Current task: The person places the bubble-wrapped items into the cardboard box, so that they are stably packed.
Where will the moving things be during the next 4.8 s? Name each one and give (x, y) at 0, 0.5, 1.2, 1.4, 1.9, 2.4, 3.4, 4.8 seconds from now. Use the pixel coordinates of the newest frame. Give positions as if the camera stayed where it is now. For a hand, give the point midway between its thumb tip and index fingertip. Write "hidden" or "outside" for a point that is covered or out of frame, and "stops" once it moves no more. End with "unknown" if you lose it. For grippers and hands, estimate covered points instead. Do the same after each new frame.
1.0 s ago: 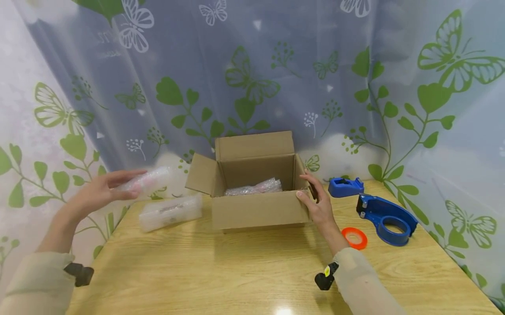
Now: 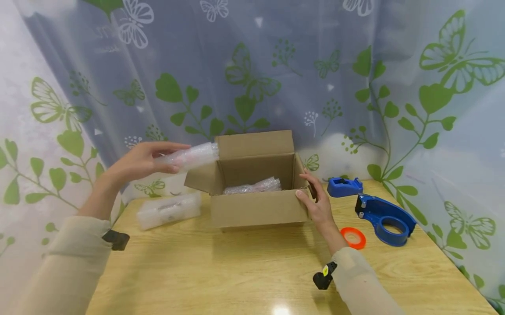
pink item in bubble wrap: (188, 157) (221, 159) (256, 171) (257, 174) (261, 181) (263, 184) (257, 187) (257, 187)
left hand: (189, 158) (220, 160) (254, 170) (257, 173) (260, 180) (263, 182) (262, 183) (188, 164)

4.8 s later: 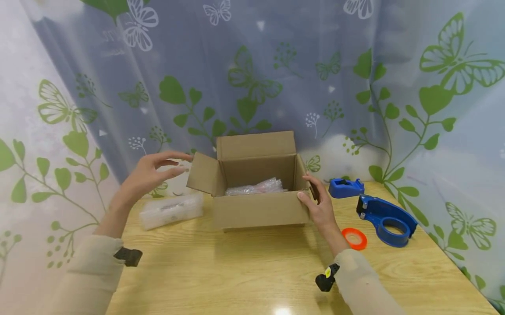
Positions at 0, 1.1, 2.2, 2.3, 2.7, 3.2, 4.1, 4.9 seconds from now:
wide bubble-wrapped item with dark spot: (171, 208) (171, 208) (178, 217) (178, 217) (175, 219) (162, 211) (146, 173) (204, 150)
left hand: (191, 164) (172, 193) (179, 215) (179, 216) (173, 215) (160, 207) (141, 173) (197, 151)

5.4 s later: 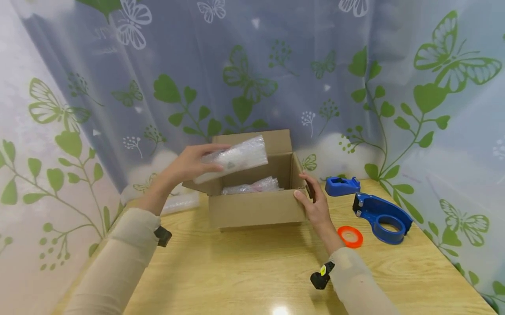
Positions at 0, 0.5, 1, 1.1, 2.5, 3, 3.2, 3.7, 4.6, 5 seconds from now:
wide bubble-wrapped item with dark spot: (231, 160) (249, 170) (254, 177) (255, 178) stops
left hand: (229, 158) (249, 167) (253, 173) (254, 174) (251, 167) (222, 158) (199, 151) (166, 162) (176, 196) (176, 203)

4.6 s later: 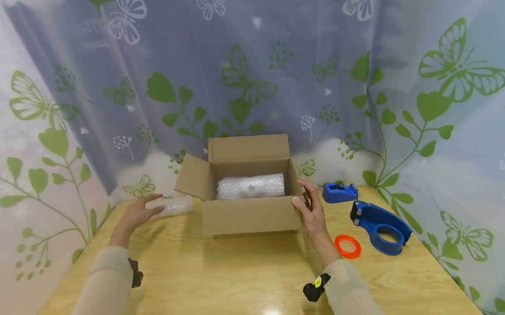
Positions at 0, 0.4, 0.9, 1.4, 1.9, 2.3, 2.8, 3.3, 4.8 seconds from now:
slim white bubble-wrapped item: (165, 207) (164, 208) (168, 213) (166, 222) (157, 221) (132, 198) (138, 162) (175, 150) (264, 190)
left hand: (168, 199) (168, 207) (168, 212) (170, 219) (163, 211) (139, 192) (139, 162) (174, 150) (254, 184)

